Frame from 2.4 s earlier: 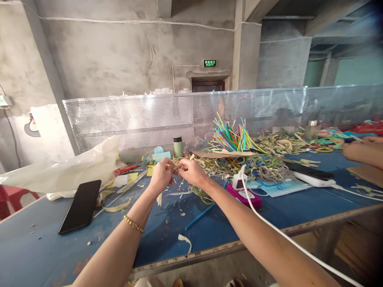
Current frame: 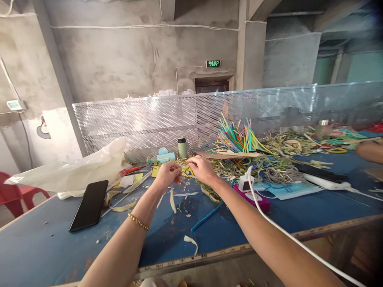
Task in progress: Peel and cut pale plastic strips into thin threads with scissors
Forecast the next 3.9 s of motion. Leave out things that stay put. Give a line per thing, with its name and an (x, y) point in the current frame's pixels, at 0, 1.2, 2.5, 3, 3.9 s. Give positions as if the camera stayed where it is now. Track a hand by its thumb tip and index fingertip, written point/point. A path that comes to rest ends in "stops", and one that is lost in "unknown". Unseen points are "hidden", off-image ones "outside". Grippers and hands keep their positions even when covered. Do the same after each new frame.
pale plastic strip: (174, 182) (180, 168) (180, 167) (179, 176) (181, 167)
right hand: (189, 165)/(187, 166) (183, 166)/(186, 170) stops

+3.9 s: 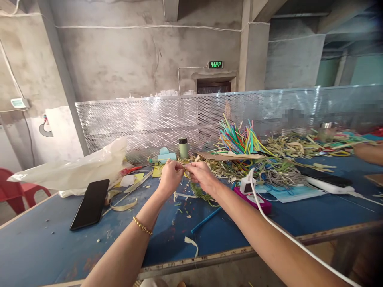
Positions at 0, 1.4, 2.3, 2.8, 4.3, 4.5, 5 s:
pale plastic strip: (182, 168) (177, 172) (180, 169) (183, 164) (189, 155) (179, 159) (177, 166)
left hand: (181, 170)/(182, 171) (178, 169)/(174, 171) (180, 172)/(180, 171) (180, 166)/(180, 173) (187, 172)/(186, 172) (184, 166)/(182, 168) (178, 162)/(176, 165)
right hand: (182, 165)/(188, 170) (188, 168)/(188, 171) (183, 170)/(185, 176) (188, 162)/(190, 167) (194, 163)/(190, 157) (184, 170)/(180, 167) (185, 168)/(187, 174)

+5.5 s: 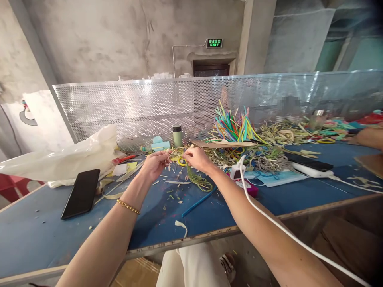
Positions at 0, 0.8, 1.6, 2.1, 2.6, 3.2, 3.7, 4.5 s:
pale plastic strip: (170, 156) (167, 155) (169, 157) (168, 159) (161, 156) (166, 159) (167, 160) (162, 155)
scissors with yellow and red handles: (180, 161) (185, 160) (187, 144) (193, 152) (178, 154) (201, 138) (198, 145) (187, 155)
left hand: (171, 155)/(172, 153) (172, 158)/(170, 154) (173, 159)/(171, 157) (172, 158)/(170, 156) (166, 155)/(164, 153) (171, 158)/(169, 155) (172, 159)/(171, 157) (165, 154)/(164, 149)
right hand: (183, 157)/(183, 160) (185, 154)/(187, 152) (179, 139)/(184, 145) (184, 145)/(188, 138) (175, 150)/(177, 152) (197, 134)/(194, 133) (191, 145)/(189, 142) (182, 156)/(180, 153)

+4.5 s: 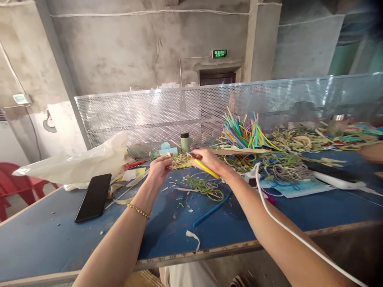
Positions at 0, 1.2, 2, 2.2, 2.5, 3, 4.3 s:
pale plastic strip: (171, 161) (162, 157) (160, 155) (155, 152) (156, 151) hidden (158, 151)
scissors with yellow and red handles: (198, 162) (186, 170) (185, 169) (185, 167) (185, 165) (186, 163) (188, 160)
left hand: (175, 160)/(173, 156) (171, 159)/(167, 157) (170, 159)/(165, 157) (167, 160)/(164, 157) (167, 160)/(165, 157) unknown
right hand: (192, 163)/(189, 160) (174, 175)/(180, 174) (176, 173)/(179, 173) (181, 170)/(182, 168) (187, 168)/(183, 160) (190, 168)/(185, 161) (189, 162)/(189, 160)

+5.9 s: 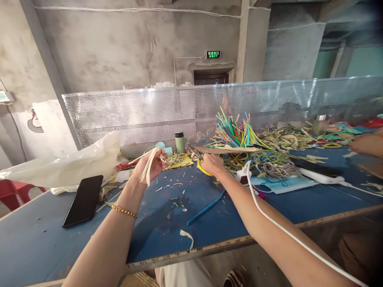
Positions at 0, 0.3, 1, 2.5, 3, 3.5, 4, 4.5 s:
pale plastic strip: (150, 162) (160, 165) (176, 172) (178, 165) (179, 166) (181, 165) (186, 161) (179, 159)
scissors with yellow and red handles: (200, 162) (200, 166) (200, 181) stops
left hand: (163, 150)/(161, 152) (169, 155)/(169, 155) (175, 164)/(178, 167) (181, 167)/(179, 169) (182, 169)/(179, 170) (178, 167)/(176, 167) (188, 166)/(186, 171) (183, 161)/(181, 165)

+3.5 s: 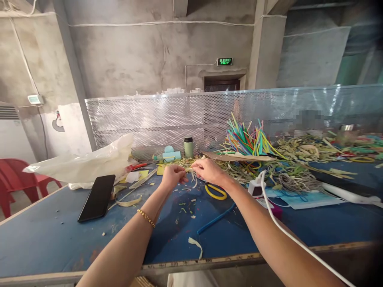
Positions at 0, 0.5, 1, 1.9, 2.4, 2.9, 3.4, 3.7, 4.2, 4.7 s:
pale plastic strip: (190, 171) (195, 168) (188, 165) (190, 168) (184, 167) (179, 169) (182, 168) (183, 167) (188, 181) (197, 182)
left hand: (187, 173)/(185, 172) (198, 172)/(195, 177) (192, 167)/(190, 170) (192, 175)/(192, 176) (187, 170)/(187, 172) (182, 165)/(182, 164) (186, 167)/(186, 166) (189, 170)/(187, 169) (195, 176)/(191, 181) (198, 175)/(196, 182)
right hand: (193, 168)/(193, 173) (192, 161)/(190, 161) (195, 165)/(193, 166) (197, 167)/(197, 171) (190, 172)/(189, 176) (188, 168)/(188, 171) (192, 169)/(194, 173) (192, 165)/(194, 169) (193, 168)/(191, 167) (189, 167)/(187, 168)

